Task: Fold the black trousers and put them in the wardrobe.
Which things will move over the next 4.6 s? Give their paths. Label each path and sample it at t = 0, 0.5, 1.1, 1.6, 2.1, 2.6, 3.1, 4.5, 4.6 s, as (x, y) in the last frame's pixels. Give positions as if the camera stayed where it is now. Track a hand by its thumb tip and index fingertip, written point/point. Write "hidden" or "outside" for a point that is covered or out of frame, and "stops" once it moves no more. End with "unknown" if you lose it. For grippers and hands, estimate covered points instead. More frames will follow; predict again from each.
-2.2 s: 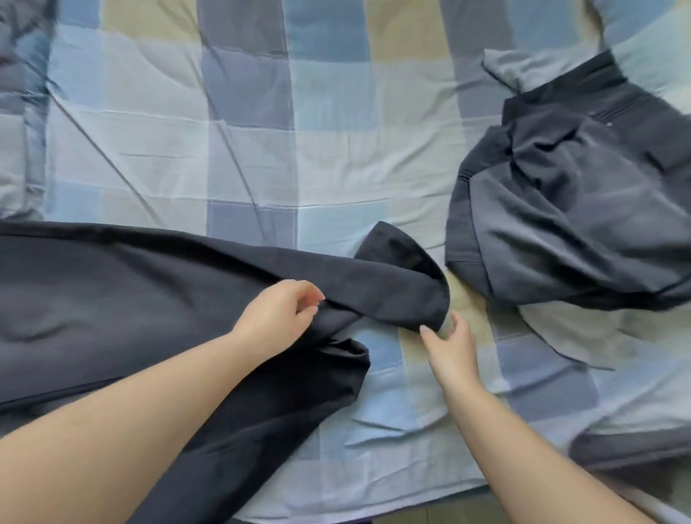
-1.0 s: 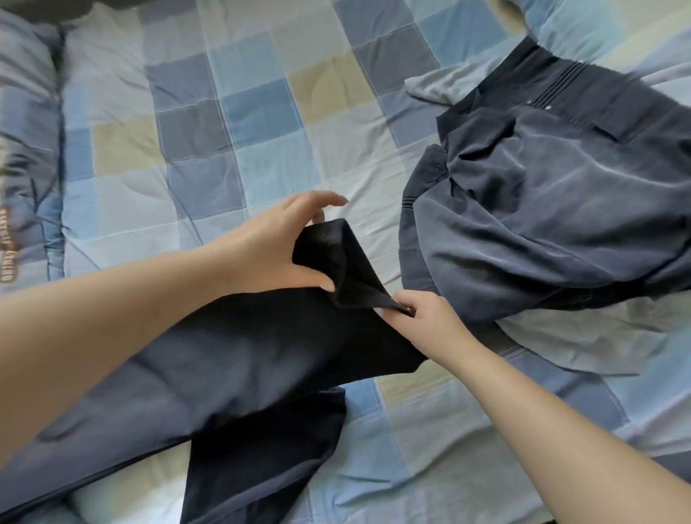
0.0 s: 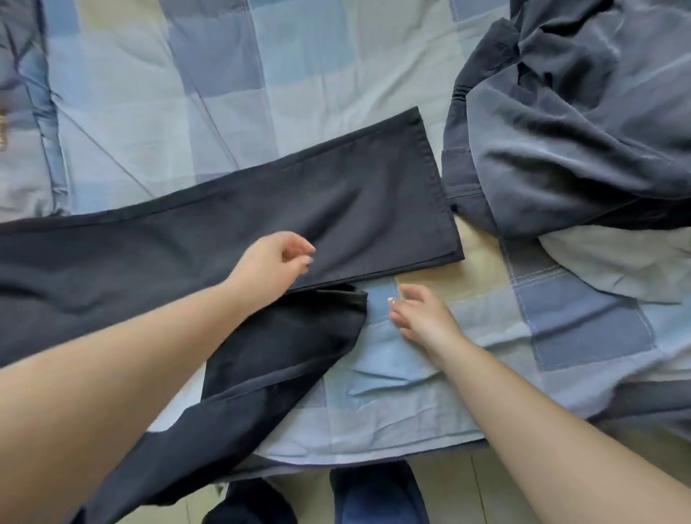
black trousers: (119, 270) (51, 311) outside (130, 309) (197, 285) (33, 478) (33, 478) outside (0, 344)
left hand: (308, 261)/(314, 255) (331, 345)/(327, 311) (315, 376)/(345, 371) (419, 307)/(402, 311) (378, 298)/(383, 284) (130, 469)/(140, 457) outside outside outside
right hand: (389, 300)/(397, 286) (328, 334)/(317, 321) (348, 402)/(345, 375) (462, 396)/(477, 420) (469, 381)/(479, 370) (254, 428)/(260, 405) outside/(93, 516) outside outside

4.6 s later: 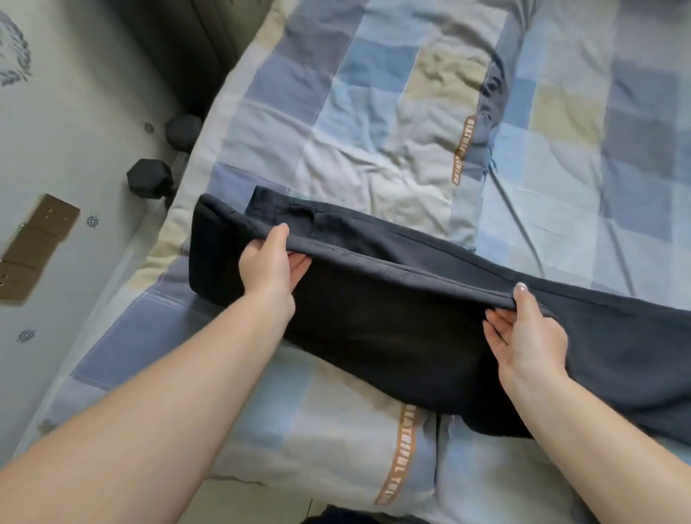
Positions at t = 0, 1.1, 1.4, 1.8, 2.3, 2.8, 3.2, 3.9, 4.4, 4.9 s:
black trousers: (443, 340) (450, 304) (450, 304) (450, 304) (514, 337) (574, 300) (593, 312) (574, 332) (519, 303) (473, 305)
left hand: (284, 225)/(280, 226) (412, 253)/(415, 247) (540, 363)/(546, 358) (642, 516)/(621, 505) outside outside outside (534, 374)/(536, 379) (415, 316)/(418, 317) (322, 307)/(321, 313)
right hand: (519, 284)/(509, 297) (560, 307)/(551, 302) outside outside outside outside outside (622, 401)/(609, 396) (481, 323)/(477, 324) (421, 330)/(421, 326)

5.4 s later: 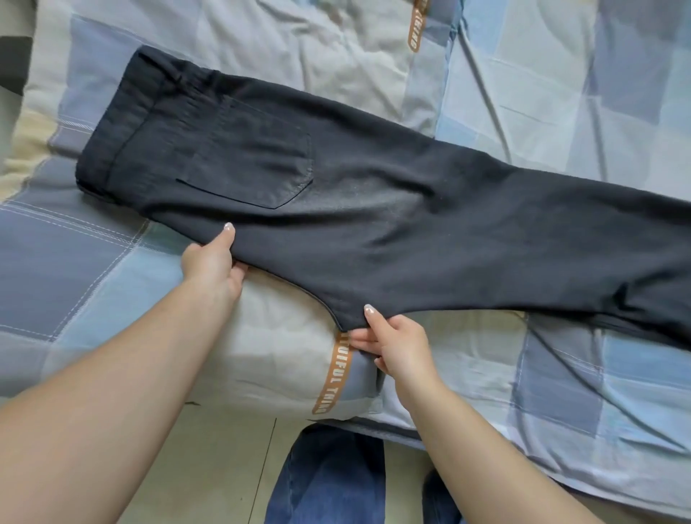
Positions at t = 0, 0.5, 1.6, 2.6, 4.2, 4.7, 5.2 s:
black trousers: (443, 227) (368, 234) (486, 170) outside (656, 267) outside outside
left hand: (236, 225)/(226, 228) (186, 199)/(180, 197) (530, 254)/(593, 179) outside (610, 252)/(620, 236) outside outside
right hand: (366, 306)/(362, 330) (317, 182)/(323, 149) (657, 42)/(562, 103) outside (601, 291)/(616, 263) unknown

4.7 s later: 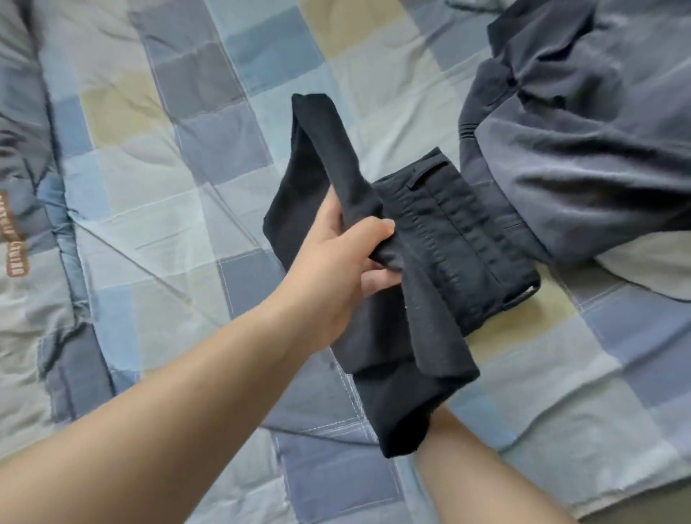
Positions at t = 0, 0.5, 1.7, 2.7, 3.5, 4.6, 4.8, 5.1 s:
black trousers: (399, 297) (434, 279) (365, 442) (371, 480) (366, 471) stops
left hand: (389, 233)/(392, 193) (447, 210)/(426, 199) (310, 470)/(295, 452) (268, 353)/(289, 364) (282, 352)/(276, 322) (384, 518)/(357, 456) (381, 520)/(361, 460) (350, 507)/(319, 451)

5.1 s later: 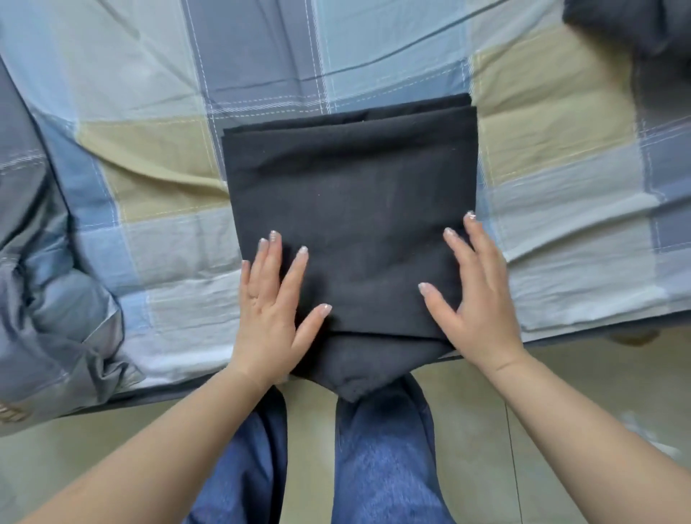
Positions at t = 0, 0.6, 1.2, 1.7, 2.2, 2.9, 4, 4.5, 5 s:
black trousers: (356, 238) (328, 285) hidden hidden hidden hidden hidden outside outside
left hand: (322, 297)/(296, 242) (255, 236)/(258, 230) unknown
right hand: (424, 278)/(447, 228) (412, 270)/(408, 267) unknown

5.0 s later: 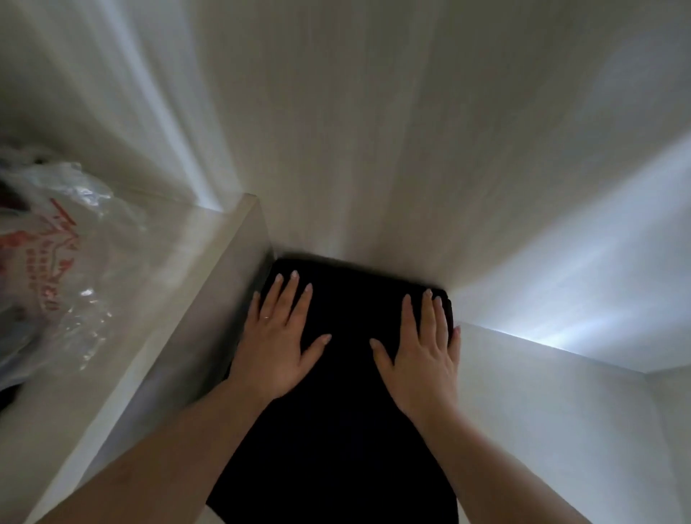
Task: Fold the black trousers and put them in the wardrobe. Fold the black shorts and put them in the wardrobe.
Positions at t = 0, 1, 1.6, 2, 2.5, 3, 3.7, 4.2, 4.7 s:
left hand: (324, 331)/(306, 285) (322, 421)/(309, 376) outside unknown
right hand: (375, 334)/(411, 290) (361, 450)/(387, 398) outside unknown

